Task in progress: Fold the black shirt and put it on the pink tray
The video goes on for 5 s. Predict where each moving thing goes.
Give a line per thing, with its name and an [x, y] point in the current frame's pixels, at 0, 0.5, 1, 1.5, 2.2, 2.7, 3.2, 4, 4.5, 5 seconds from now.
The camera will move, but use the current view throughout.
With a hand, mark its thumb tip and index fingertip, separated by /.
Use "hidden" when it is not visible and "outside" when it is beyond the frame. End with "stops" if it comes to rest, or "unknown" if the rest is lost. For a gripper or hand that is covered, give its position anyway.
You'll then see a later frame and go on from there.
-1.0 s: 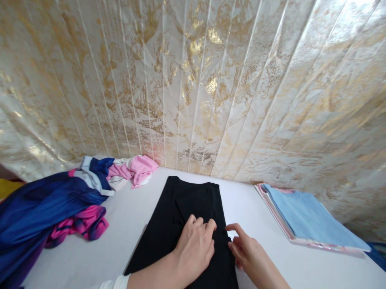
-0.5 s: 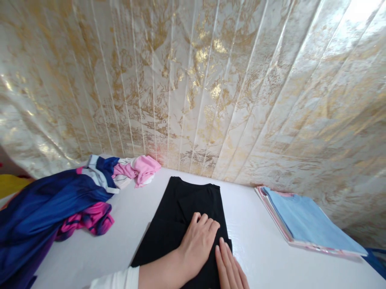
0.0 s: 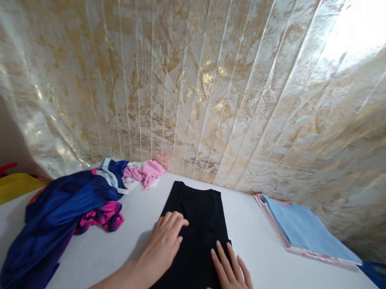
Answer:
black shirt with colorful print: [194, 237] [190, 232] [190, 232] [195, 232] [194, 231] [192, 235] [194, 236] [194, 236] [194, 226] [194, 220]
left hand: [177, 236]/[189, 229] [147, 245]/[144, 247] [142, 247]/[150, 243] [155, 262]/[169, 232] [222, 242]/[218, 236] [219, 235]/[220, 232] outside/[179, 241] outside/[174, 263] unknown
right hand: [207, 277]/[211, 249] [162, 228]/[165, 223] [164, 224]/[161, 223] [226, 241]/[225, 231] [232, 243]/[228, 233] [233, 248]/[228, 236] [203, 282]/[199, 252] [213, 283]/[204, 261] unknown

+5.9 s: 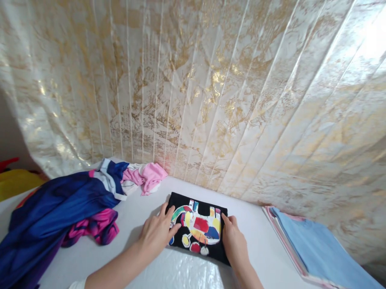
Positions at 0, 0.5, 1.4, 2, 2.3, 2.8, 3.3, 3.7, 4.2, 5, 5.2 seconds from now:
black shirt with colorful print: [198, 227] [199, 227] [198, 225] [197, 225] [197, 225] [197, 225] [195, 226] [196, 225] [208, 253] [206, 257] [206, 258]
left hand: [175, 220]/[175, 207] [200, 235]/[201, 215] [205, 224]/[210, 210] [228, 209]/[227, 213] [228, 208]/[227, 212] [227, 208]/[226, 209] [222, 210]/[226, 204] [193, 232]/[197, 214] [182, 277]/[191, 237] [164, 249]/[167, 261] [165, 248]/[164, 259]
right hand: [229, 226]/[223, 215] [202, 226]/[206, 213] [237, 239]/[232, 234] [235, 238]/[233, 229] [234, 238]/[234, 235] [228, 229]/[234, 238] [230, 234]/[226, 224] [214, 240]/[214, 222] [226, 261]/[223, 240] [182, 207]/[183, 212] [180, 208]/[181, 212]

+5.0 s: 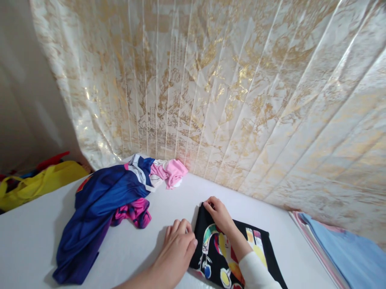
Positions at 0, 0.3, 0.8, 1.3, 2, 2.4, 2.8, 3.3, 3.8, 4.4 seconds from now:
black shirt with colorful print: [232, 253] [232, 253] [235, 257] [225, 235] [233, 258] [216, 248] [214, 253] [219, 252] [220, 254] [216, 253]
left hand: [192, 239]/[195, 250] [193, 238]/[192, 248] [195, 256]/[195, 250] [217, 239]/[220, 228] [208, 224]/[207, 206] [201, 216]/[200, 198] [234, 225]/[241, 218] [250, 232]/[254, 237] [252, 228]/[253, 231] [246, 224]/[250, 227]
right hand: [205, 202]/[206, 208] [203, 203]/[203, 207] [204, 198]/[203, 204] [238, 169]/[229, 184] [296, 275]/[291, 265] [268, 274]/[263, 255] outside outside/[261, 273] [263, 285]/outside [273, 283]/[264, 275]

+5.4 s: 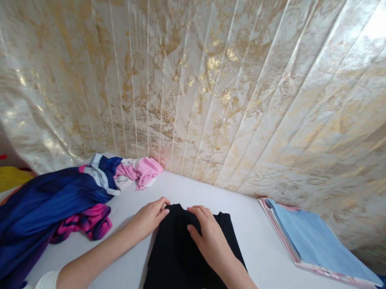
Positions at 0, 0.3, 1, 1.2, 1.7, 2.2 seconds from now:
left hand: [168, 208]/[170, 206] [155, 225]/[163, 219] [163, 258]/[156, 272] [159, 262]/[151, 276] [155, 269]/[144, 288] [158, 276]/outside
right hand: [193, 226]/[186, 210] [171, 214]/[169, 209] [173, 210]/[175, 208] [169, 216]/[165, 208] [175, 215]/[162, 210] [163, 211]/[160, 214]

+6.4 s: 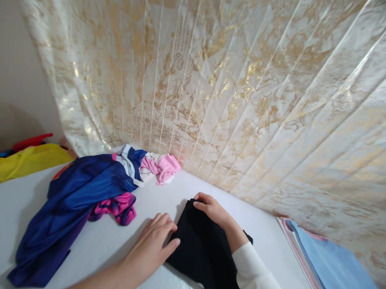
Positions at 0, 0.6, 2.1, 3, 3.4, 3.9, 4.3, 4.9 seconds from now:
black shirt with colorful print: [210, 247] [213, 252] [215, 256] [214, 255] [214, 256] [213, 256] [214, 250] [215, 249]
left hand: [176, 238]/[177, 237] [175, 248]/[166, 260] [231, 245]/[240, 232] [252, 239]/[246, 236] [258, 248]/[253, 242] [255, 239]/[253, 237] [234, 233]/[243, 228] [203, 264]/[212, 234]
right hand: [194, 203]/[194, 204] [191, 205]/[188, 201] [263, 259]/[258, 249] outside outside outside/[255, 280] [251, 285]/[255, 256] [219, 244]/[227, 225]

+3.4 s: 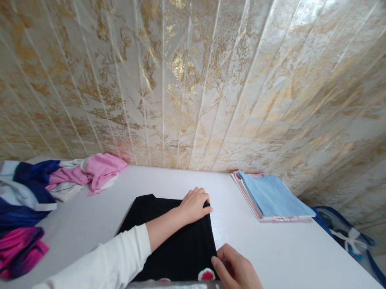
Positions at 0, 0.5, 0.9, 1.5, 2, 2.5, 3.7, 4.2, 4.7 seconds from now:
black shirt with colorful print: [172, 239] [172, 239] [168, 235] [169, 233] [162, 238] [161, 235] [161, 239] stops
left hand: [212, 210]/[208, 206] [210, 203]/[208, 202] [185, 209]/[194, 199] [154, 256]/[160, 222] [109, 261]/[105, 267] [116, 260]/[114, 267] [115, 250]/[110, 260] [103, 245]/[108, 253] [135, 253]/[143, 225]
right hand: [213, 256]/[218, 272] [216, 257]/[209, 239] [207, 244]/[205, 219] [176, 225]/[184, 203] [145, 202]/[147, 198] [141, 197]/[142, 201] [134, 201]/[131, 205] [140, 199]/[133, 202] [154, 195]/[144, 190]

